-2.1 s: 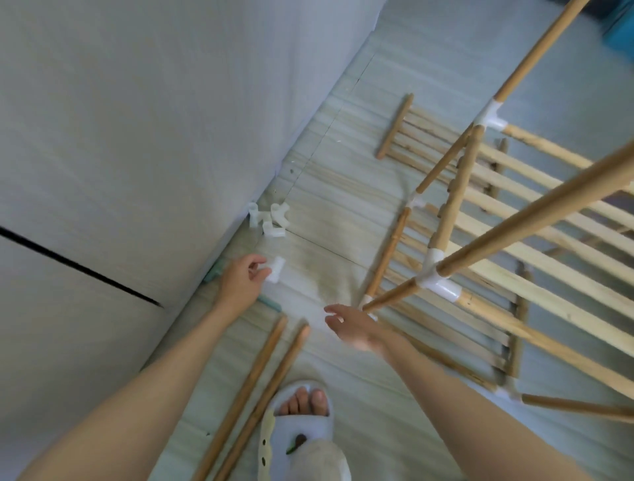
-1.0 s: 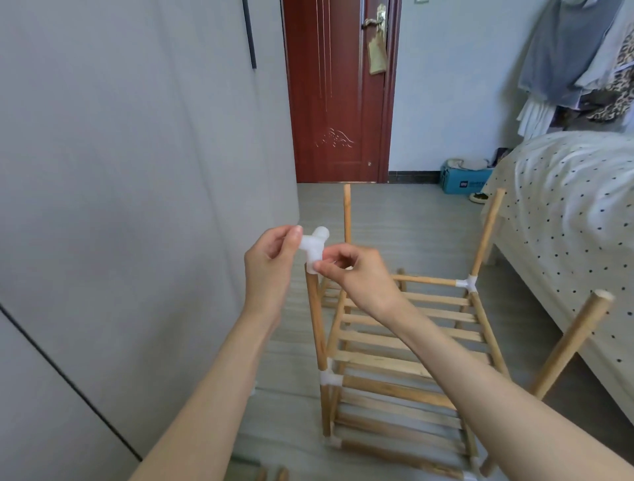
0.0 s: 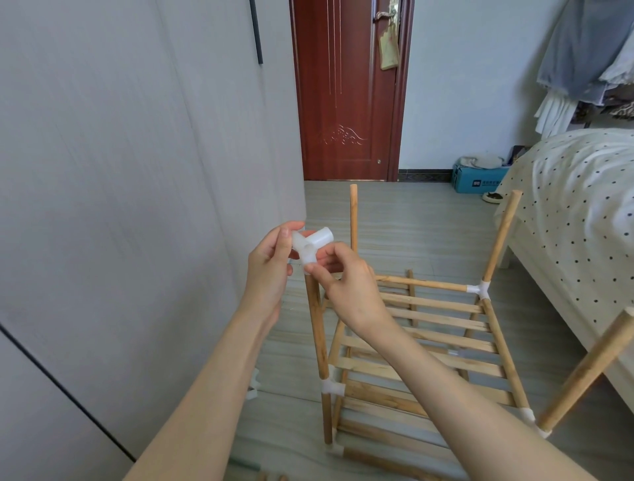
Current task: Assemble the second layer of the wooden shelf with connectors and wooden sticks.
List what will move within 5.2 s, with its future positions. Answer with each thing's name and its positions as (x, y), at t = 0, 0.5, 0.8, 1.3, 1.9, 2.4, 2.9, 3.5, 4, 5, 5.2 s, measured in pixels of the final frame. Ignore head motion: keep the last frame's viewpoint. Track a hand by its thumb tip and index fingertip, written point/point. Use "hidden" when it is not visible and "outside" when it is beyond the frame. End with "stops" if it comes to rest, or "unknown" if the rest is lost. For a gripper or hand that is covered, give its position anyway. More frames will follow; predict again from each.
white three-way plastic connector: (310, 245) (314, 261) (316, 271) (343, 287) (415, 335) (447, 345) outside outside outside hidden hidden
wooden shelf frame with upright posts: (424, 357) (424, 357) (424, 357) (424, 357) (451, 376) (454, 380) (462, 349) (475, 329) (476, 331) (473, 335) (473, 335)
left hand: (284, 228)/(307, 224) (310, 250)/(311, 232) (311, 257)/(324, 240) (335, 260)/(346, 262) (411, 278)/(437, 295) (418, 271)/(447, 286) (433, 328)/(437, 322) (413, 296)/(401, 273) (434, 304)/(435, 307) (319, 373)/(320, 360) (311, 379)/(311, 361)
right hand: (306, 263)/(313, 260) (304, 295)/(312, 296) (307, 300)/(317, 313) (327, 316)/(336, 325) (394, 370)/(389, 377) (408, 381)/(415, 389) (629, 354)/(628, 365) outside (618, 322)/outside (354, 347)/(358, 337) (353, 344)/(358, 333)

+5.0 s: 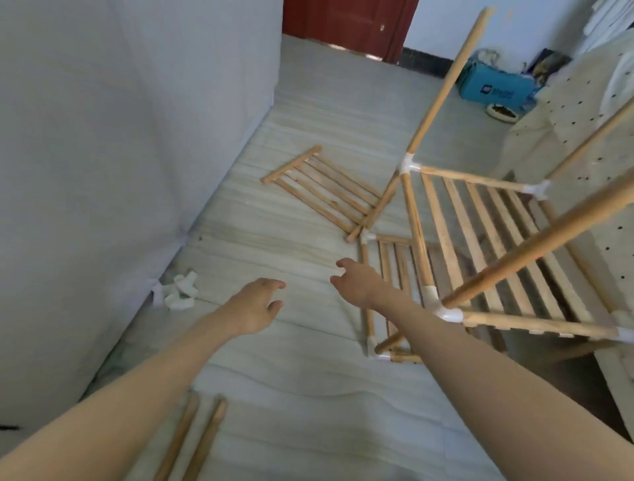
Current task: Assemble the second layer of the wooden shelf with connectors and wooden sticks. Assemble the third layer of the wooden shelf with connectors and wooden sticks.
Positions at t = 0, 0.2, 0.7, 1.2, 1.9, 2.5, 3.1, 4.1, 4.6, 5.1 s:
wooden shelf frame with upright posts: (475, 263) (475, 263) (475, 263) (475, 263) (475, 263) (475, 263) (475, 263) (475, 263) (458, 272) (451, 281)
slatted wooden shelf panel: (328, 192) (328, 192) (323, 191) (296, 181) (283, 114) outside outside (439, 16) outside outside
left hand: (281, 298)/(282, 279) (266, 295)/(268, 273) (260, 280)/(259, 266) (259, 280)/(259, 266) (254, 258)/(257, 254) (444, 106)/(308, 104) (432, 70)/(460, 90) (270, 43)/(325, 32) outside outside
right hand: (332, 272)/(337, 258) (324, 262)/(331, 249) (327, 226)/(336, 218) (276, 194)/(285, 205) (270, 161)/(278, 176) unknown

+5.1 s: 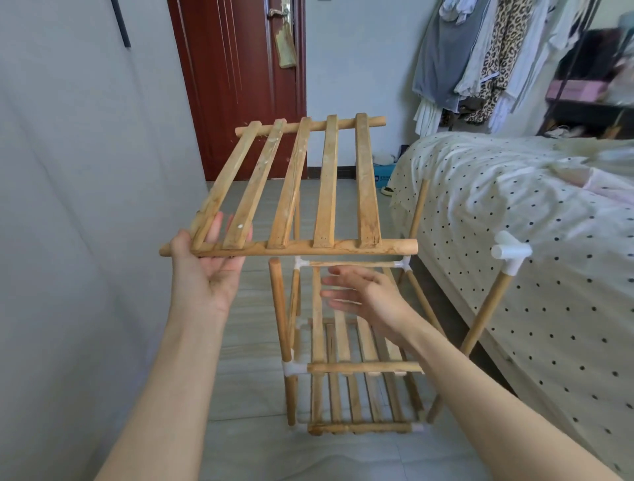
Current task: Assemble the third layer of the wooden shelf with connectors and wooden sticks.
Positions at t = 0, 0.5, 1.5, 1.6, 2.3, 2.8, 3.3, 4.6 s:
slatted wooden shelf panel: (293, 183) (381, 199) (391, 198) (393, 184) (378, 164) (374, 114) (383, 117) (399, 202)
left hand: (193, 225)/(215, 218) (291, 226)/(311, 220) (317, 229)/(324, 219) (320, 225)/(323, 213) (354, 243)/(368, 262) (293, 136)/(295, 137) (301, 128)/(309, 129) (351, 216)/(365, 208)
right hand: (340, 273)/(326, 272) (458, 240)/(445, 239) (443, 235)/(440, 226) (445, 232)/(442, 221) (449, 220)/(447, 199) (444, 214)/(444, 193) (535, 177)/(436, 201) (422, 211)/(417, 218)

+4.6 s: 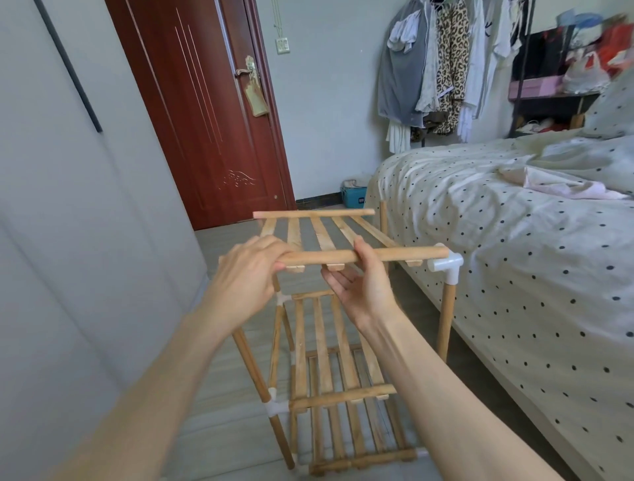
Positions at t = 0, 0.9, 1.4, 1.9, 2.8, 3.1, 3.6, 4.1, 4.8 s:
white three-way plastic connector: (448, 264) (448, 264) (445, 259) (444, 258) (434, 263) (434, 267) (444, 265) stops
slatted wooden shelf panel: (325, 236) (304, 239) (307, 242) (313, 242) (328, 273) (333, 278) (339, 293) (339, 301) (344, 298)
left hand: (281, 257)/(296, 246) (323, 270)/(326, 265) (328, 280)/(331, 277) (333, 276)/(337, 273) (350, 269)/(345, 268) (346, 273)/(343, 272) (352, 289)/(343, 269) (354, 281)/(341, 279) (359, 287)/(370, 258)
right hand: (347, 241)/(345, 247) (353, 273)/(344, 277) (457, 256)/(434, 260) (456, 257)/(431, 264) (438, 246)/(427, 252) (439, 248)/(427, 255) (464, 249)/(437, 245) (457, 259)/(443, 250) (450, 273)/(447, 266)

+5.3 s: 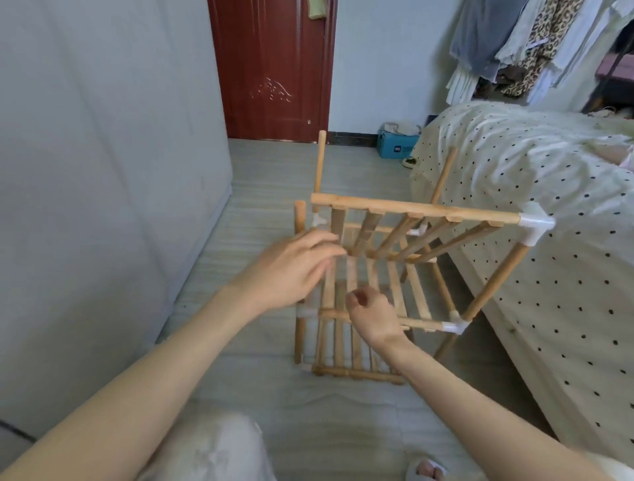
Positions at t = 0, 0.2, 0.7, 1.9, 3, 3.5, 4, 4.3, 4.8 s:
white three-way plastic connector: hidden hidden (169, 356) (247, 247) (287, 180) (309, 169) (318, 174) (308, 178) (293, 181)
left hand: (326, 259)/(342, 250) (226, 302)/(239, 290) (163, 373)/(164, 346) (240, 258)/(241, 245) (293, 164)/(287, 168) (307, 167)/(299, 158) (308, 170)/(323, 157) (319, 170)/(322, 154) (290, 173)/(301, 156)
right hand: (350, 294)/(349, 292) (275, 333)/(278, 329) (232, 379)/(232, 364) (268, 257)/(261, 260) (338, 189)/(323, 193) (328, 200)/(311, 204) (329, 187)/(321, 191) (315, 194)/(321, 190) (323, 203)/(316, 206)

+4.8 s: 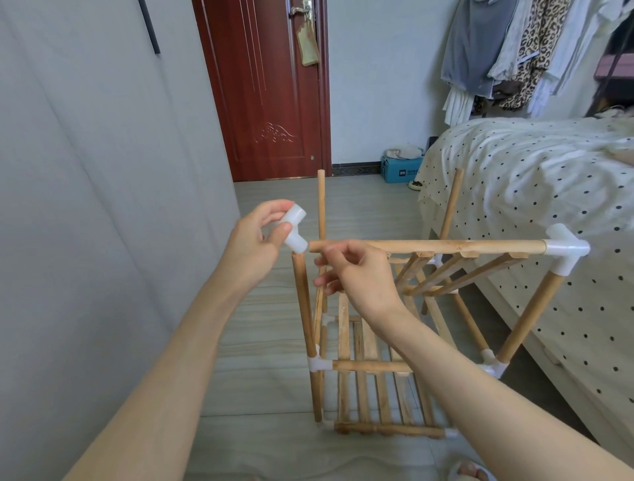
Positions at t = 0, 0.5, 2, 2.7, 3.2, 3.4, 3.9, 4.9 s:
white three-way plastic connector: (568, 247) (568, 247) (568, 247) (568, 247) (568, 247) (568, 247) (568, 247) (587, 219)
white three-way plastic connector: (292, 228) (296, 233) (314, 230) (321, 243) (333, 254) (332, 262) (325, 267) (392, 296)
wooden shelf frame with upright posts: (386, 332) (386, 332) (386, 332) (386, 332) (386, 332) (386, 332) (386, 332) (397, 343)
slatted wooden shelf panel: (411, 268) (414, 266) (431, 252) (432, 260) (435, 267) (433, 271) (437, 271) (462, 279)
left hand: (288, 222)/(298, 202) (287, 225)/(309, 211) (311, 222)/(322, 205) (319, 237)/(331, 222) (330, 256)/(342, 238) (328, 266)/(340, 246) (302, 241)/(301, 213) (380, 239)/(424, 259)
right hand: (325, 250)/(318, 255) (352, 238)/(345, 261) (388, 211)/(370, 227) (390, 225)/(369, 243) (391, 237)/(376, 256) (388, 242)/(375, 264) (392, 245)/(378, 262) (483, 234)/(459, 250)

